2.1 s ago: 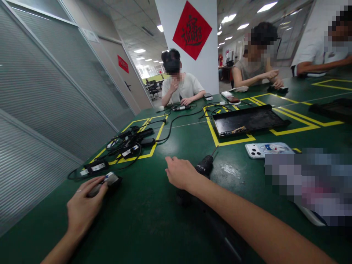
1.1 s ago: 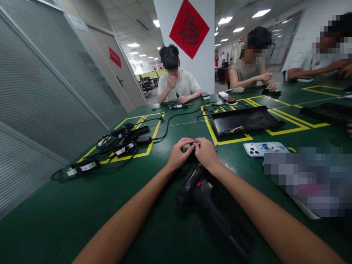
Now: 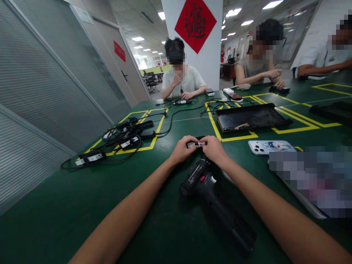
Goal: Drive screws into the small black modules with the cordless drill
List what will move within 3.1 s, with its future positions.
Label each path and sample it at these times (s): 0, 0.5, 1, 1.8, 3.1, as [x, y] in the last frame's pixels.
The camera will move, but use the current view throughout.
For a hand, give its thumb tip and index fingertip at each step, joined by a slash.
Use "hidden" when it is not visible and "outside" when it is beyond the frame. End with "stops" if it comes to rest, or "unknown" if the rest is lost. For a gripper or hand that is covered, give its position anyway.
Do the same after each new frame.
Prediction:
black and red cordless drill: [200, 181] [200, 178] [212, 148] [234, 159] [239, 163]
right hand: [199, 145]/[200, 142] [203, 198]/[204, 166] [209, 161]/[215, 133] [220, 168]/[217, 171] [227, 174]/[224, 168]

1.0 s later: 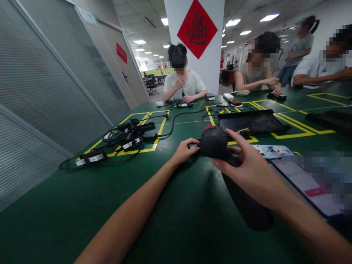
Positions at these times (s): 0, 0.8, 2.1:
black and red cordless drill: [219, 150] [239, 161] [245, 165]
right hand: [216, 163]/[221, 136] [225, 170]/[222, 173] [232, 176]/[229, 170]

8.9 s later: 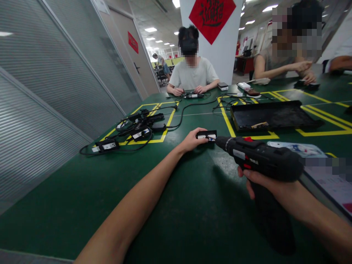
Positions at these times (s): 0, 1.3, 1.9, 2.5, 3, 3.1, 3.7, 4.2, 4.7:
right hand: [244, 169]/[239, 175] [243, 170]/[238, 172] [244, 169]/[240, 177] [244, 170]/[241, 180] [242, 171]/[240, 170] [243, 171]/[241, 170] [243, 170]/[252, 192] [242, 168]/[239, 176] [243, 169]/[240, 178]

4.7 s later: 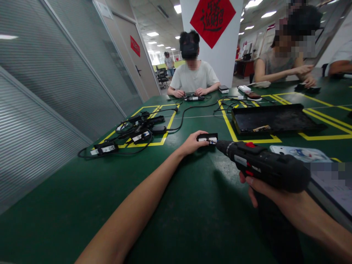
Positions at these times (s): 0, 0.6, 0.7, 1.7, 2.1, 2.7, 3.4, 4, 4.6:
black and red cordless drill: [265, 166] [265, 167] [265, 166] [255, 166] [258, 162] [254, 162] [256, 161] stops
right hand: [247, 175]/[243, 184] [247, 175]/[242, 183] [247, 176]/[244, 184] [237, 177]/[247, 200] [241, 172]/[237, 174] [239, 177]/[236, 180] [238, 174]/[235, 181] [242, 175]/[236, 179] [241, 176]/[237, 179]

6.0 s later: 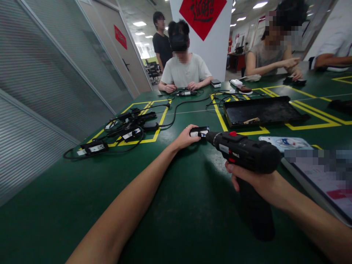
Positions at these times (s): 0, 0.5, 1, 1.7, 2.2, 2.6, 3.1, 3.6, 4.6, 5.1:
right hand: [229, 166]/[227, 173] [230, 166]/[231, 182] [230, 164]/[229, 170] [226, 168]/[234, 187] [229, 170]/[229, 181] [230, 167]/[231, 180] [229, 165]/[226, 173] [227, 166]/[228, 178] [229, 165]/[226, 176] [227, 166]/[224, 170]

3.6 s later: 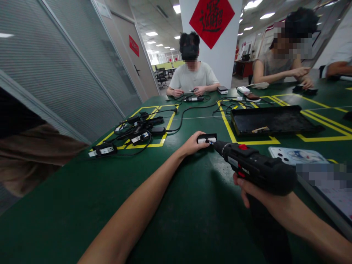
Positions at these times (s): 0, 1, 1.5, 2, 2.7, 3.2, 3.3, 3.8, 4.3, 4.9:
right hand: [238, 178]/[238, 190] [240, 177]/[236, 188] [238, 178]/[234, 182] [235, 187]/[229, 179] [241, 185]/[234, 181] [240, 186]/[237, 186] [242, 185]/[239, 190] [242, 185]/[236, 183] [243, 183]/[236, 177] [244, 182]/[237, 179]

